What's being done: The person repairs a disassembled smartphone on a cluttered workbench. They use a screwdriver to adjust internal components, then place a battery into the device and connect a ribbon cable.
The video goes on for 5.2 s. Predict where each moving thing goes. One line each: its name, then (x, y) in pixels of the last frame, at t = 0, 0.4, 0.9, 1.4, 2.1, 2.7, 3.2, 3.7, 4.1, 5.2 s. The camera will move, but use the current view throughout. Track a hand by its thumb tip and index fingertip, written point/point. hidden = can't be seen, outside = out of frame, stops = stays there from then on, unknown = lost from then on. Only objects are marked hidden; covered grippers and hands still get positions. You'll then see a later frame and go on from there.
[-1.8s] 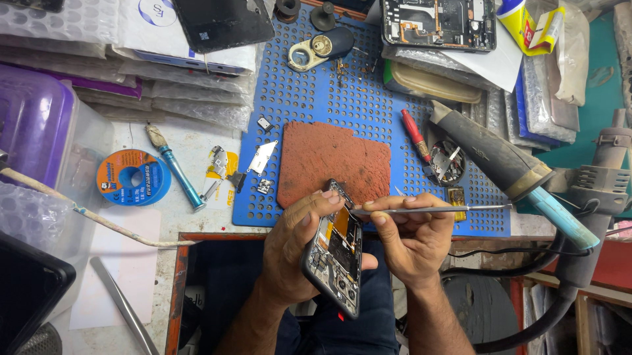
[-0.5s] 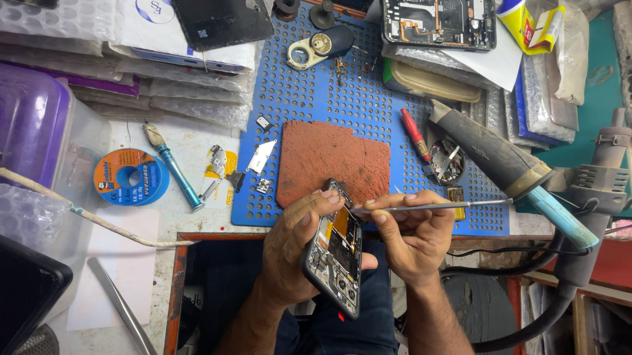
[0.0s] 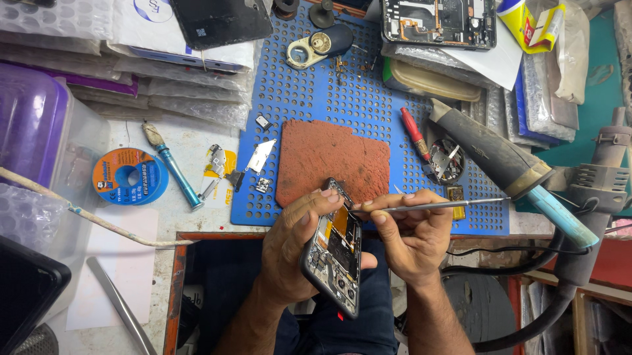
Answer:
opened smartphone with rear cameras: (335, 250) (335, 250) (334, 250) (334, 250) (334, 250) (334, 250) (335, 250) (325, 250) (312, 253) (326, 172)
thin metal pry tool: (431, 205) (431, 207) (430, 203) (426, 196) (429, 207) (431, 223) (434, 236) (515, 243) (390, 258) (376, 140)
left hand: (374, 271)/(315, 215) (374, 271)/(315, 215) (373, 269)/(315, 213) (373, 269)/(314, 212) (372, 269)/(314, 215) (372, 269)/(314, 216) (374, 272)/(317, 218) (364, 273)/(294, 216) (334, 297)/(286, 192) outside
right hand: (380, 216)/(406, 197) (380, 216)/(406, 199) (378, 215)/(407, 196) (378, 211)/(405, 190) (376, 217)/(405, 199) (376, 225)/(408, 210) (374, 231)/(405, 216) (457, 241)/(472, 228) (346, 280)/(358, 201) (397, 158)/(397, 140)

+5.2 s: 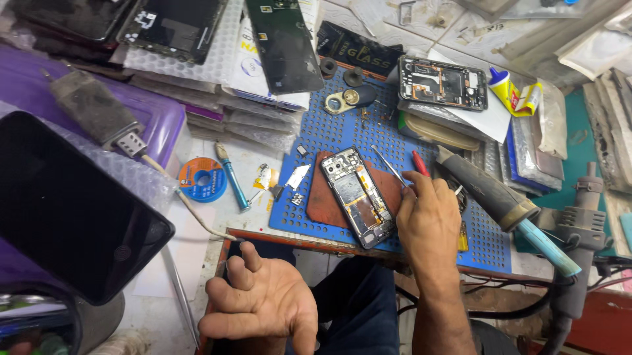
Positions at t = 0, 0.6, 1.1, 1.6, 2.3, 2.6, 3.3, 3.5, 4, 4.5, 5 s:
thin metal pry tool: (393, 171) (412, 182) stops
left hand: (302, 354)/(201, 328) (284, 311)/(205, 292) (279, 283)/(210, 269) (292, 270)/(233, 248) (298, 267)/(293, 231) (287, 287)/(230, 253) (293, 291)/(242, 253) (290, 283)/(242, 244) (293, 283)/(270, 236) (308, 285)/(279, 257) (309, 293)/(285, 285)
right hand: (408, 191)/(408, 176) (338, 208)/(333, 188) (287, 201)/(279, 174) (328, 209)/(324, 187) (345, 248)/(339, 218) (408, 234)/(413, 212) (512, 323)/(589, 304) (505, 332)/(600, 292) (469, 316)/(529, 281) (370, 352)/(385, 328) outside

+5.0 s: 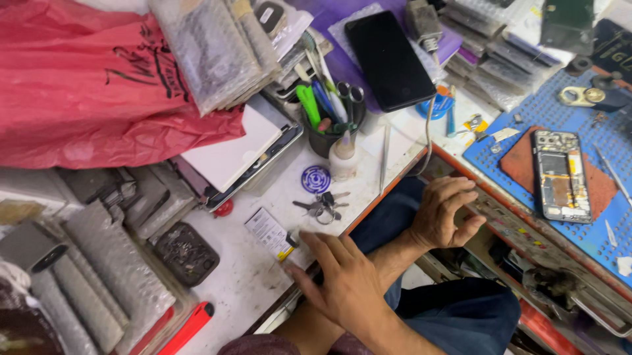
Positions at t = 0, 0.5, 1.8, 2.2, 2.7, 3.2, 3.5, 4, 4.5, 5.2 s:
opened smartphone with rear cameras: (561, 177) (561, 177) (561, 177) (561, 177) (561, 177) (561, 177) (561, 177) (561, 177) (561, 177) (585, 193)
white phone battery with yellow tab: (270, 234) (280, 237) (522, 345) outside (557, 343) (599, 321) (622, 306) outside (617, 188) (589, 194)
left hand: (483, 218)/(472, 194) (476, 221)/(468, 202) outside/(549, 351) outside (577, 319)/(592, 329) (597, 294)/(596, 290) (589, 264)/(589, 255) (625, 303)/(612, 272) (601, 247)/(599, 187) (585, 239)/(586, 188)
right hand: (294, 268)/(310, 228) (288, 262)/(310, 208) outside/(530, 342) outside outside/(554, 343) (604, 334)/(606, 322) (595, 282)/(598, 272) outside outside (607, 181)/(606, 172)

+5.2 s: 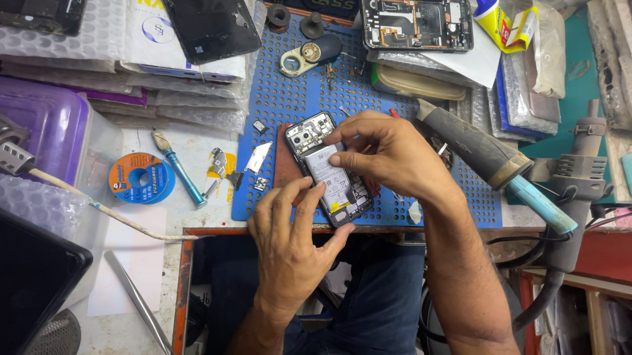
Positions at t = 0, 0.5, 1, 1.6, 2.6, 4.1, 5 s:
white phone battery with yellow tab: (330, 178) (326, 179) (321, 181) (326, 176) (338, 167) (336, 194) (336, 194)
left hand: (351, 230)/(322, 186) (352, 231)/(321, 188) (354, 231)/(322, 187) (355, 232)/(339, 193) (358, 226)/(349, 193) (358, 235)/(316, 179) (340, 243)/(339, 224)
right hand: (335, 160)/(330, 143) (330, 162)/(326, 142) (340, 162)/(325, 144) (400, 168)/(394, 140) (371, 195)/(363, 177) (387, 210)/(390, 169) (357, 227)/(374, 196)

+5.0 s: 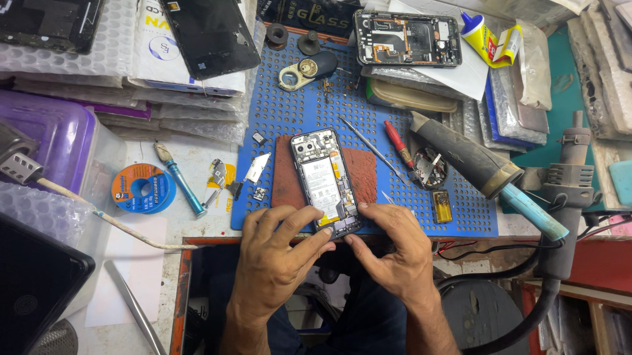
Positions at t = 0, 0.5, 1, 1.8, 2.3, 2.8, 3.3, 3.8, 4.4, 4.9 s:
opened smartphone with rear cameras: (326, 184) (326, 184) (328, 184) (319, 206) (328, 214) (330, 208) (328, 213) stops
small metal connector bracket: (260, 193) (260, 193) (260, 193) (260, 193) (260, 193) (260, 193) (260, 193) (281, 180) (314, 160) (316, 160)
left hand: (332, 252)/(331, 234) (328, 257)/(317, 207) (284, 252)/(244, 194) (311, 255)/(297, 234) (330, 270)/(313, 238) (320, 256)/(312, 218) (243, 255)/(214, 222) (225, 240)/(196, 209) (289, 185)/(282, 161) (296, 163)/(298, 147)
right hand: (349, 237)/(364, 206) (334, 257)/(378, 192) (323, 218)/(363, 153) (355, 208)/(341, 141) (334, 278)/(376, 197) (339, 277)/(361, 204) (250, 209)/(245, 194) (205, 208)/(206, 189) (332, 159)/(327, 145) (330, 157)/(325, 152)

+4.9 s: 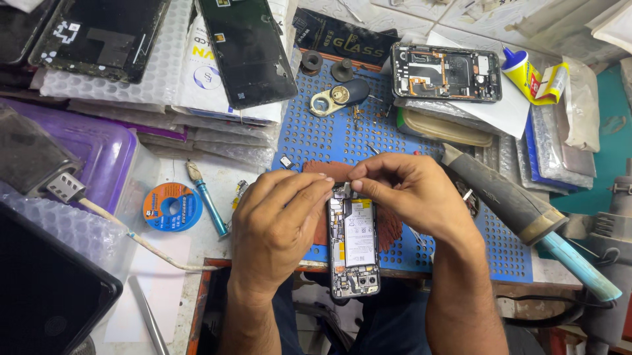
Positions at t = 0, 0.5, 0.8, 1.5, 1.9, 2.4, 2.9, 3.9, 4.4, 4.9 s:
small metal connector bracket: (345, 190) (338, 191) (335, 201) (337, 191) (336, 191) (338, 191) (348, 186) (338, 192) stops
left hand: (326, 195)/(330, 181) (335, 213)/(327, 188) (334, 214)/(326, 189) (334, 215)/(326, 191) (334, 215)/(323, 189) (333, 215)/(324, 189) (333, 217)/(322, 187) (336, 214)/(325, 188) (327, 207)/(327, 193) (322, 204)/(328, 192)
right hand: (359, 187)/(354, 182) (349, 189)/(349, 178) (367, 168)/(360, 154) (346, 191)/(343, 179) (345, 189)/(342, 177) (347, 187)/(349, 180) (352, 177)/(353, 176) (352, 192)/(344, 175) (349, 200)/(339, 186) (354, 194)/(346, 183)

